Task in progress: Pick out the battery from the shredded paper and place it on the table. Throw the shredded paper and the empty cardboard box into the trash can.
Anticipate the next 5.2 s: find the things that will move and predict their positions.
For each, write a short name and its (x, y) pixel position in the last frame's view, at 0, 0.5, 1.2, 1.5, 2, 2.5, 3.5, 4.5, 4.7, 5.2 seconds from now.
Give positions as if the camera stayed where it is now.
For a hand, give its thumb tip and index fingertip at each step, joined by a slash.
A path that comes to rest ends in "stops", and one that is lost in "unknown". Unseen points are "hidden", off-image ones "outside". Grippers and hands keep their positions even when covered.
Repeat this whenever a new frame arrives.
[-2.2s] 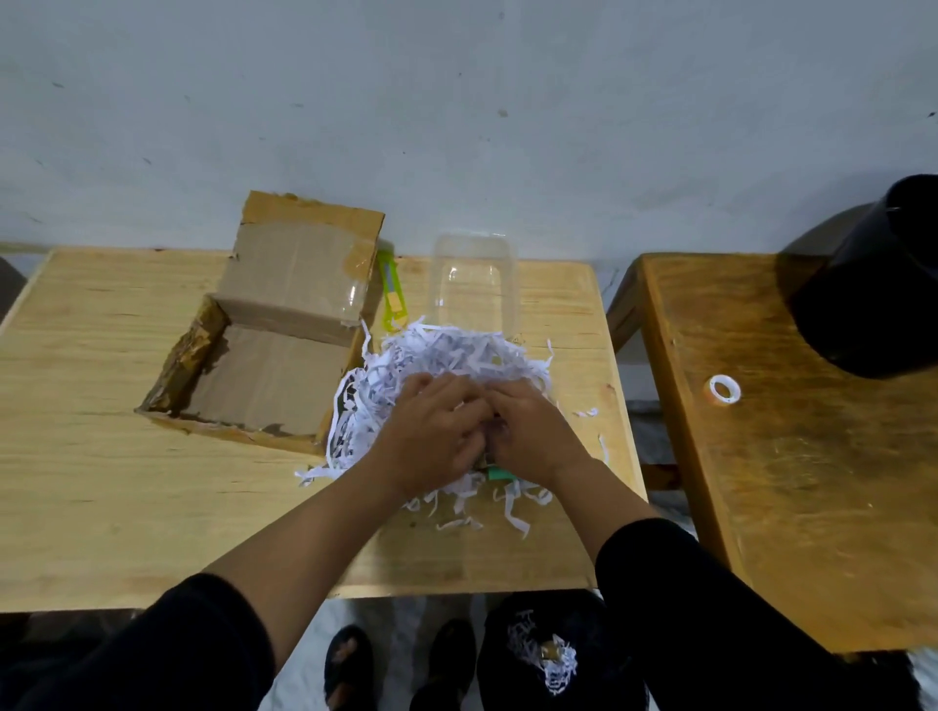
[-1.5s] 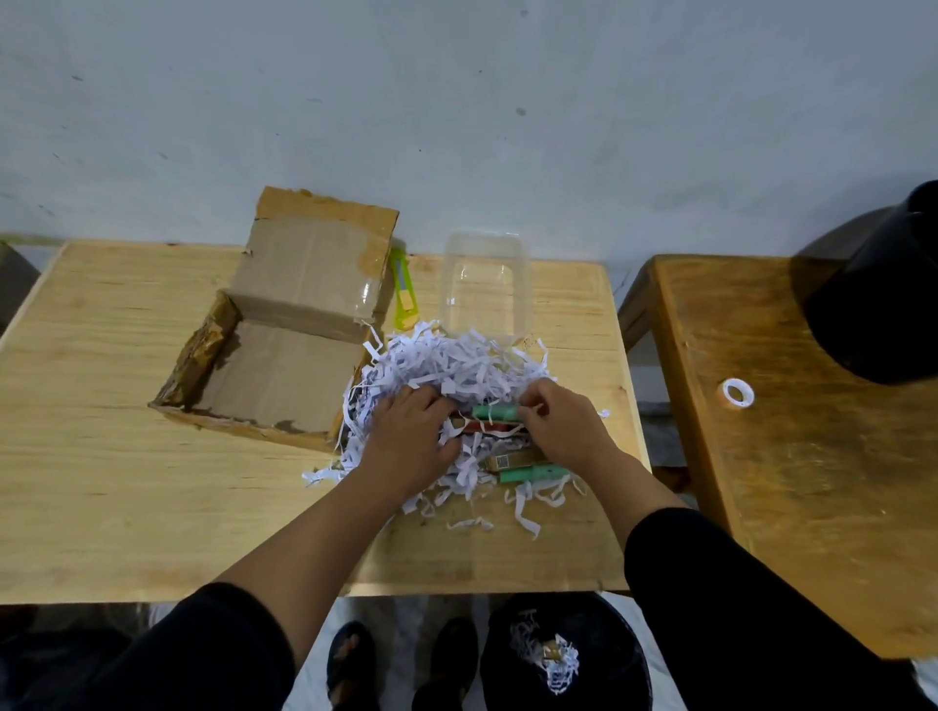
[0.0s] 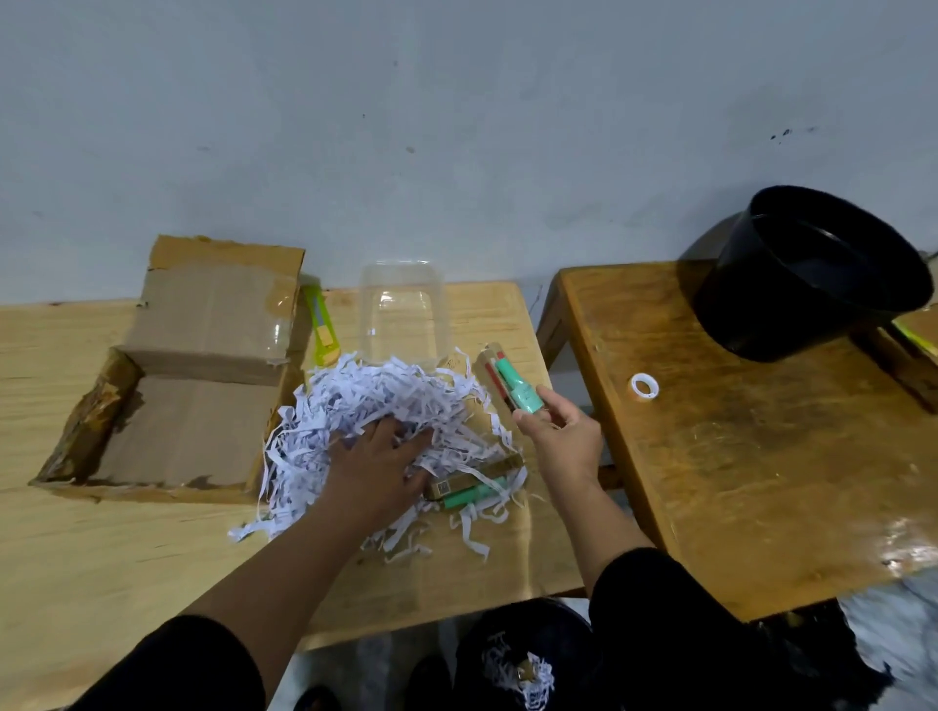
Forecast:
green battery in brown holder: (516, 384) (502, 333) (494, 324) stops
green battery in brown holder: (473, 485) (473, 485) (473, 485) (473, 485) (476, 479) (481, 466) (494, 357) (486, 348) stops
left hand: (425, 470)/(424, 444) (424, 469)/(420, 436) (417, 471)/(424, 434) (440, 486)/(450, 464) (444, 510)/(435, 464) (437, 497)/(433, 457) (435, 508)/(429, 465) (380, 548)/(363, 430) (389, 539)/(363, 419) (370, 487)/(365, 431)
right hand: (519, 412)/(542, 387) (498, 352)/(524, 339) (508, 374)/(511, 359) (520, 450)/(508, 433) (515, 462)/(506, 440) (511, 471)/(507, 430) (504, 373)/(531, 368) (459, 521)/(484, 408) (427, 485)/(435, 384) (396, 472)/(401, 405)

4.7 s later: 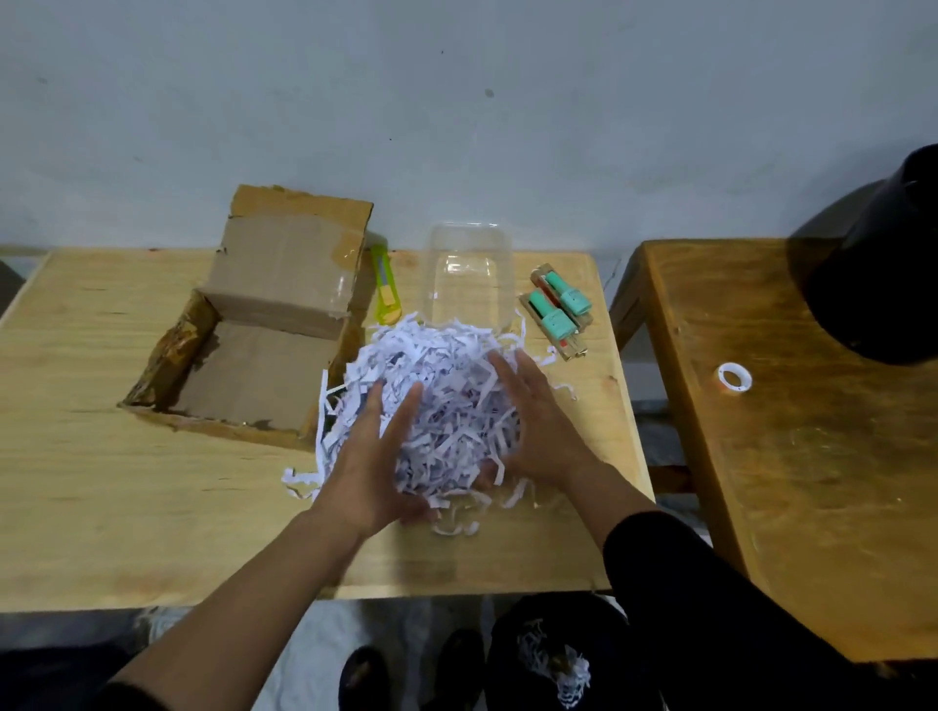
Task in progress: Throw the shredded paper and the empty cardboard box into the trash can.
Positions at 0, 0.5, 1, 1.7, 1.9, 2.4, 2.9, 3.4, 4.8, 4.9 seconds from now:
pile of white shredded paper: (432, 410) (431, 408) (476, 396) (717, 704) outside (597, 678) (557, 682) stops
small bunch of white paper scraps: hidden (450, 526) (450, 526) (450, 526) (450, 526) (450, 526) (450, 526) (450, 526) (511, 461) (509, 466)
left hand: (434, 505)/(417, 379) (419, 449)/(419, 393) (419, 425)/(440, 388) outside unknown
right hand: (477, 456)/(495, 352) (446, 438)/(457, 371) (465, 441)/(509, 372) outside outside outside outside outside (521, 399)/(527, 368) (515, 410)/(521, 379)

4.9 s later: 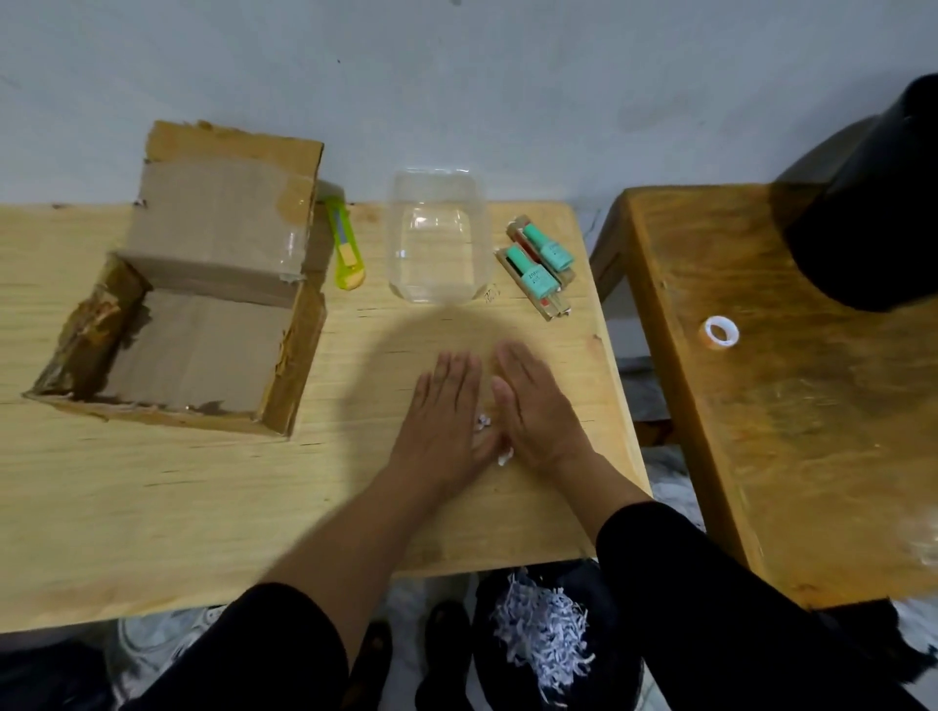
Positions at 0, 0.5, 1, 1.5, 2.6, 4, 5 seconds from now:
open brown cardboard box: (198, 305) (198, 305) (198, 305) (198, 305) (198, 305) (198, 305) (133, 305)
small bunch of white paper scraps: (492, 437) (510, 452) (528, 468) (518, 451) (617, 592) hidden hidden
left hand: (508, 424)/(472, 352) (416, 488)/(391, 428) (471, 500)/(456, 442) (472, 495)/(462, 425) (563, 571)/(558, 507) (210, 382)/(152, 291) (65, 390)/(33, 331)
right hand: (496, 377)/(501, 343) (450, 455)/(448, 432) (521, 507)/(559, 444) (506, 466)/(525, 408) (619, 587)/(620, 578) (323, 393)/(416, 305) (141, 403)/(263, 343)

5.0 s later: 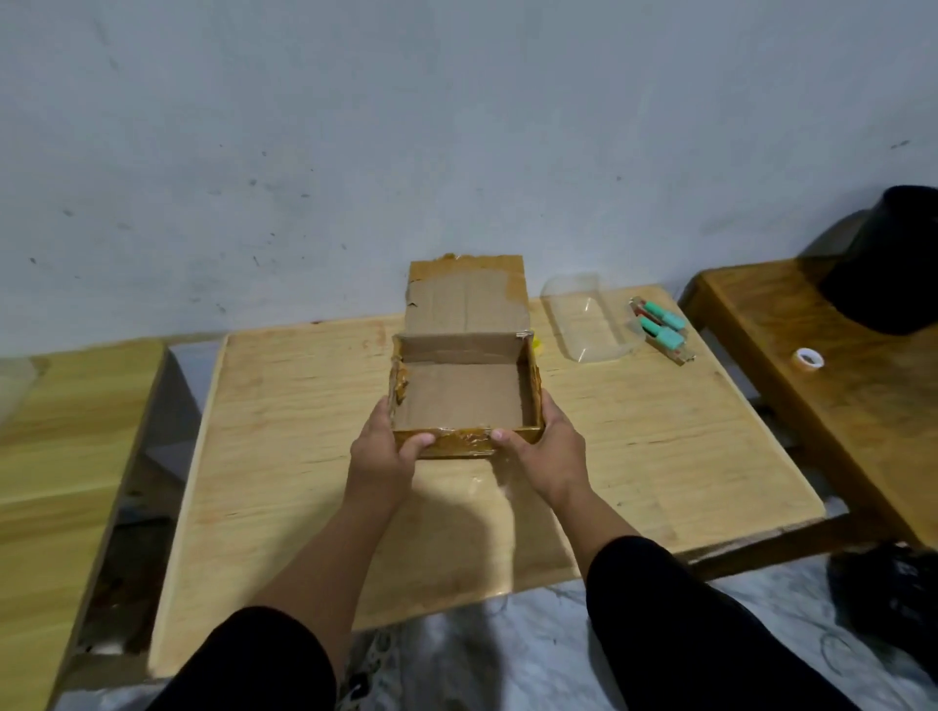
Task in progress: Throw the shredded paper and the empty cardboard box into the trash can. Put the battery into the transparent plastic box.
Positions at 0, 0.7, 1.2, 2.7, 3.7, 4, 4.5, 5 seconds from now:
green battery in brown holder: (660, 315) (660, 315) (660, 315) (660, 315) (660, 315) (660, 315) (661, 314) (605, 280)
green battery in brown holder: (664, 339) (664, 339) (664, 339) (664, 339) (664, 339) (664, 339) (658, 330) (603, 298)
open brown cardboard box: (466, 369) (829, 331) outside outside hidden hidden hidden hidden
left hand: (429, 430)/(387, 396) (750, 394)/(698, 327) outside outside (630, 316)/(577, 298) (623, 340)/(563, 299) stops
right hand: (488, 430)/(539, 388) (869, 431)/outside outside outside (681, 313)/(696, 280) (657, 347)/(685, 303) (656, 333)/(676, 310) (603, 302)/(621, 281)

